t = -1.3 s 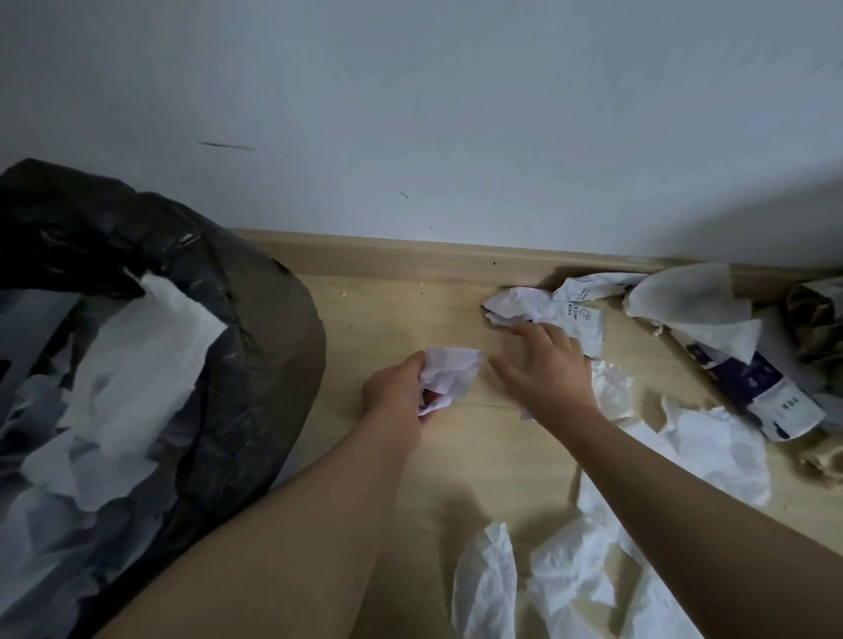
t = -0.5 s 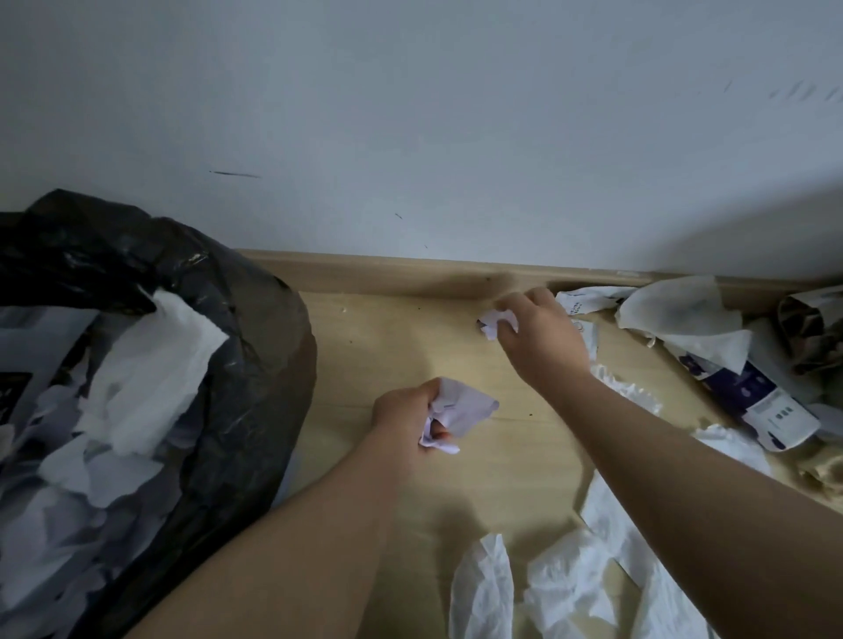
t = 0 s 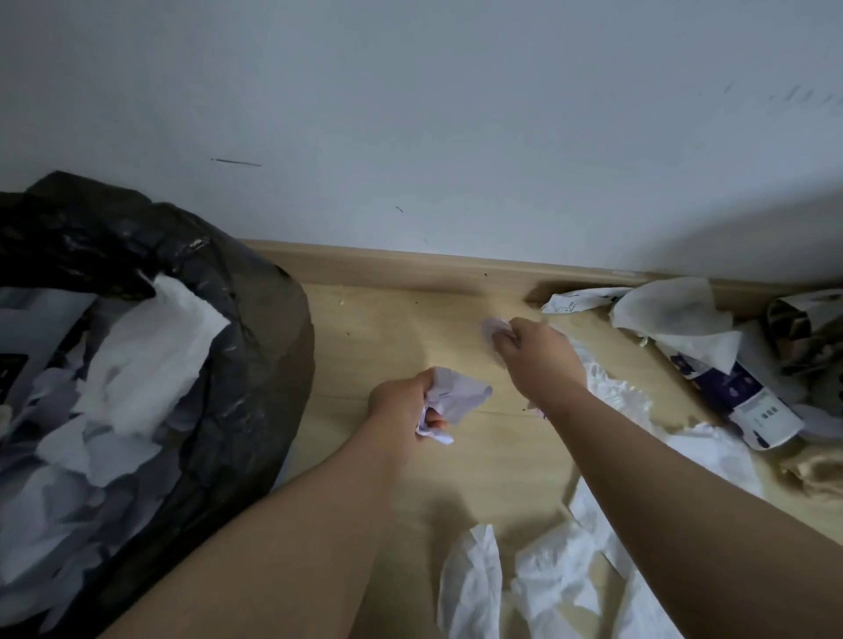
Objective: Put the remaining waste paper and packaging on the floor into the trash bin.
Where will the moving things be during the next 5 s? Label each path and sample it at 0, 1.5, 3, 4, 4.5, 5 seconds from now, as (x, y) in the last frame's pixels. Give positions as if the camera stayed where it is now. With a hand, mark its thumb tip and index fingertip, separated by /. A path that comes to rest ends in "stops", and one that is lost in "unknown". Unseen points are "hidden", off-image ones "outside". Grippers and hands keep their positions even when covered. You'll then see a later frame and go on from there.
crumpled lilac paper: (452, 399) outside hidden hidden hidden hidden
crumpled lilac paper: (497, 333) (140, 290) hidden hidden hidden hidden
oblong white tissue: (470, 584) (470, 584) (470, 584) (466, 527) hidden hidden
long twisted white tissue: (555, 577) (555, 577) (555, 577) (555, 577) outside (556, 520)
white tissue piece: (641, 613) (641, 613) (641, 613) (711, 564) (751, 539) (751, 539)
left hand: (434, 390)/(428, 399) outside (591, 608)/(587, 542) (505, 539)/(501, 506) (541, 617)/(543, 594) (545, 498)/(545, 506)
right hand: (503, 328)/(506, 350) (71, 237)/(80, 262) (729, 572)/(705, 535) (703, 544)/(690, 538) outside (722, 624)/(721, 615)

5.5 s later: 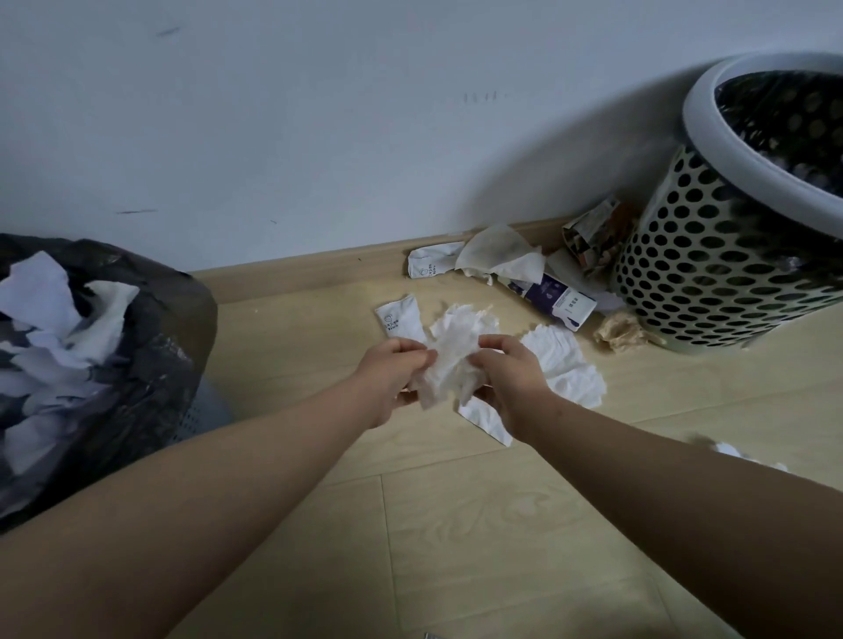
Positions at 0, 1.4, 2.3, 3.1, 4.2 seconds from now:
long twisted white tissue: (445, 365) (131, 361) (86, 362) stops
white tissue piece: (580, 385) (580, 385) (580, 385) (562, 412) (632, 409)
flat white tissue: (486, 419) (486, 419) (486, 419) (512, 423) (389, 400)
wrinkled white tissue: (553, 350) (553, 350) (553, 350) (533, 375) (489, 405)
left hand: (437, 354)/(430, 351) (136, 399)/(141, 353) (401, 319)/(411, 321) (484, 409)/(484, 408) (391, 383)/(389, 385)
right hand: (471, 362)/(469, 345) (168, 323)/(163, 294) (431, 328)/(420, 321) (555, 406)/(551, 403) (504, 433)/(495, 435)

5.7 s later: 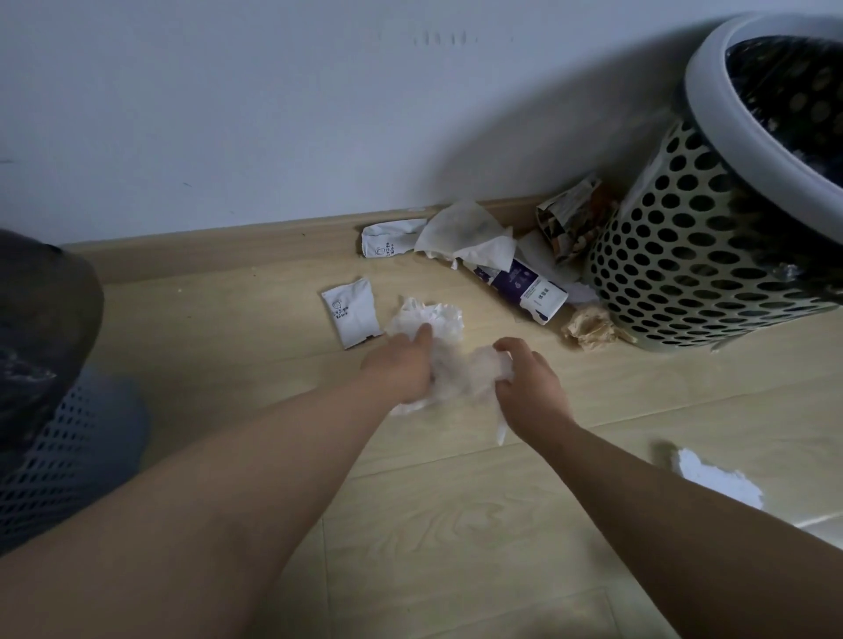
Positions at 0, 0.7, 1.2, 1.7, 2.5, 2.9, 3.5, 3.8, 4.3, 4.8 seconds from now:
wrinkled white tissue: (468, 373) (281, 270) outside outside outside outside outside outside outside hidden
crumpled white tissue: (428, 320) (278, 235) hidden hidden hidden hidden hidden hidden hidden hidden
tiny wrapper scrap: outside outside outside outside outside (318, 565) (221, 387) outside hidden hidden
left hand: (428, 370)/(425, 327) (266, 254)/(263, 244) outside outside (306, 512)/(326, 489) (288, 546)/(306, 532) (221, 508)/(218, 532) (221, 512)/(221, 529) (322, 476)/(328, 480) (516, 438)/(519, 448)
right hand: (511, 378)/(494, 339) (313, 254)/(328, 234) outside outside (354, 510)/(342, 492) outside (231, 364)/(206, 353) outside (278, 341)/(266, 333) (634, 436)/(629, 415)

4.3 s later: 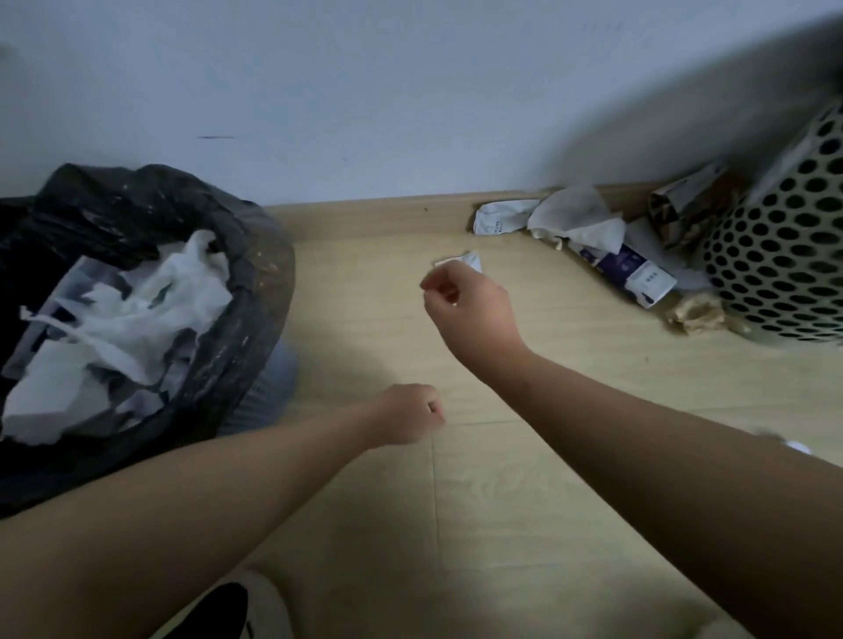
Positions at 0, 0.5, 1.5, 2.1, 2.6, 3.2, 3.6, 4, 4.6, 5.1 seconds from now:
white foam piece: (797, 447) (797, 447) (679, 334) (672, 361) (650, 351) (685, 51) outside outside outside (305, 6)
clear plastic bottle: outside outside outside outside outside (745, 233) outside outside outside outside
left hand: (440, 413)/(442, 419) (617, 406)/(619, 415) (580, 347)/(560, 338) (602, 376)/(593, 375) (575, 358)/(574, 361) (576, 126)/(571, 128) (665, 25)/(659, 31) (702, 95)/(718, 91) (628, 72)/(637, 73) (293, 105)/(289, 107)
right hand: (430, 288)/(418, 282) (739, 419)/(733, 401) (594, 290)/(600, 302) (744, 482)/(762, 473) (721, 536)/(708, 499) (735, 160)/(746, 166) outside outside outside (369, 74)/(366, 61)

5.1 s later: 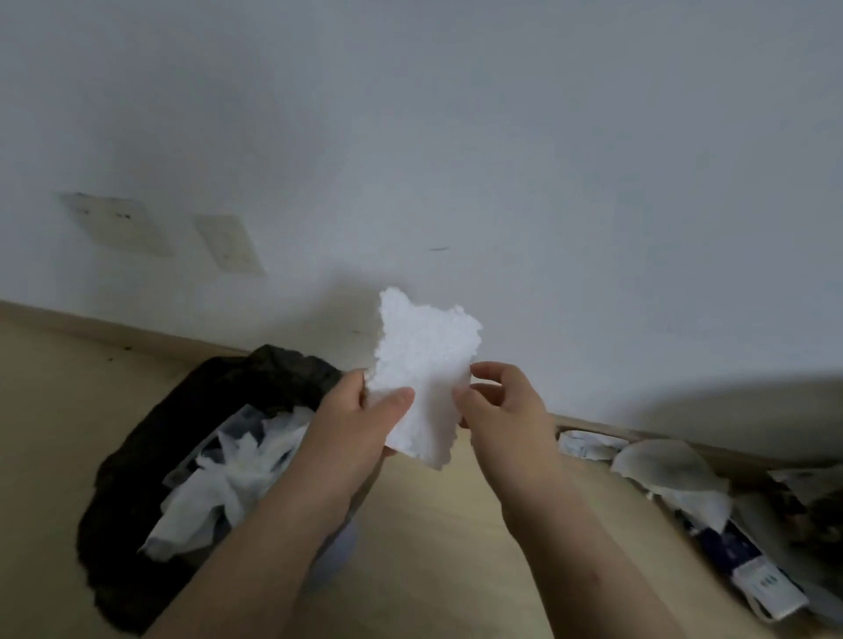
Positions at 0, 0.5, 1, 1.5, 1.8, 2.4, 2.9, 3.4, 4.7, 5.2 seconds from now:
white foam piece: (421, 375) (273, 461) (269, 466) hidden hidden hidden hidden hidden hidden hidden
white and purple bottle: (748, 569) (748, 569) (748, 569) (748, 569) (748, 569) (748, 569) (748, 569) (748, 569) (629, 625) (609, 627)
white printed sachet: (536, 504) (536, 504) (536, 504) (536, 504) (536, 504) (541, 486) (566, 508) (596, 546) outside outside
thin off-white tissue sheet: (672, 477) (672, 477) (672, 477) (672, 477) (672, 477) (672, 477) (672, 477) (672, 477) (629, 557) (563, 538)
torn leaflet with food pictures: hidden hidden hidden hidden hidden (787, 514) (752, 517) stops
folded white printed leaflet: (815, 493) (815, 493) (815, 493) (815, 493) (815, 493) (752, 484) outside stops
folded white napkin: (759, 527) (759, 527) (759, 527) (759, 527) (759, 527) (728, 532) (732, 564) (732, 564) (714, 623) outside
small lilac paper scrap: hidden hidden hidden hidden hidden hidden (796, 637) outside outside outside
left hand: (407, 381)/(404, 379) (272, 451)/(273, 419) (403, 400)/(411, 398) (647, 606)/(646, 571) (587, 537)/(572, 480) (603, 565)/(570, 489) (616, 579)/(594, 510) (614, 605)/(623, 559) (631, 620)/(630, 601) (537, 561)/(536, 531)
right hand: (463, 376)/(465, 361) (290, 471)/(291, 466) (430, 419)/(422, 397) (764, 590)/(751, 577) (775, 554)/(802, 515) (719, 551)/(734, 503) (837, 609)/outside outside outside outside/(731, 622)

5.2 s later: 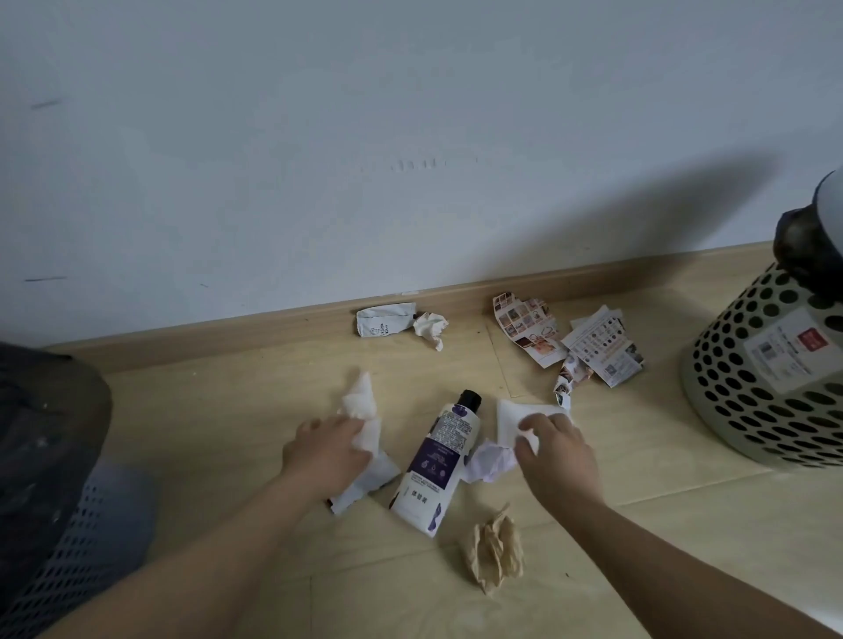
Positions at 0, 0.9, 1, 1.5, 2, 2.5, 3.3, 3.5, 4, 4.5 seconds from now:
white and purple bottle: (437, 464) (529, 443) (528, 441) (637, 360) outside outside hidden hidden hidden hidden
thin off-white tissue sheet: (361, 411) (590, 404) stops
torn leaflet with food pictures: (529, 328) (529, 328) (529, 328) (529, 328) (529, 328) (529, 328) (532, 323) (529, 330) (528, 345) (565, 352)
folded white printed leaflet: (603, 345) (603, 345) (603, 345) (603, 345) (603, 345) (603, 345) (607, 338) (608, 337) (604, 383) (612, 418)
small printed paper strip: (568, 382) (568, 382) (568, 382) (568, 382) (568, 382) (568, 382) (568, 382) (568, 382) (576, 438) (585, 480)
left hand: (363, 442)/(362, 416) (394, 542)/(401, 485) (380, 588)/(407, 522) (529, 457)/(514, 405) (583, 372)/(573, 360) (503, 406)/(498, 390) (550, 370)/(537, 316) (541, 371)/(526, 330) (510, 374)/(512, 366) (537, 407)/(551, 369)
right hand: (521, 429)/(519, 413) (504, 419)/(513, 418) (507, 424)/(513, 417) (630, 346)/(642, 334) outside (666, 318)/(677, 281) (606, 387)/(627, 348) (605, 373)/(622, 349) (603, 422)/(612, 417) (652, 476)/(630, 420)

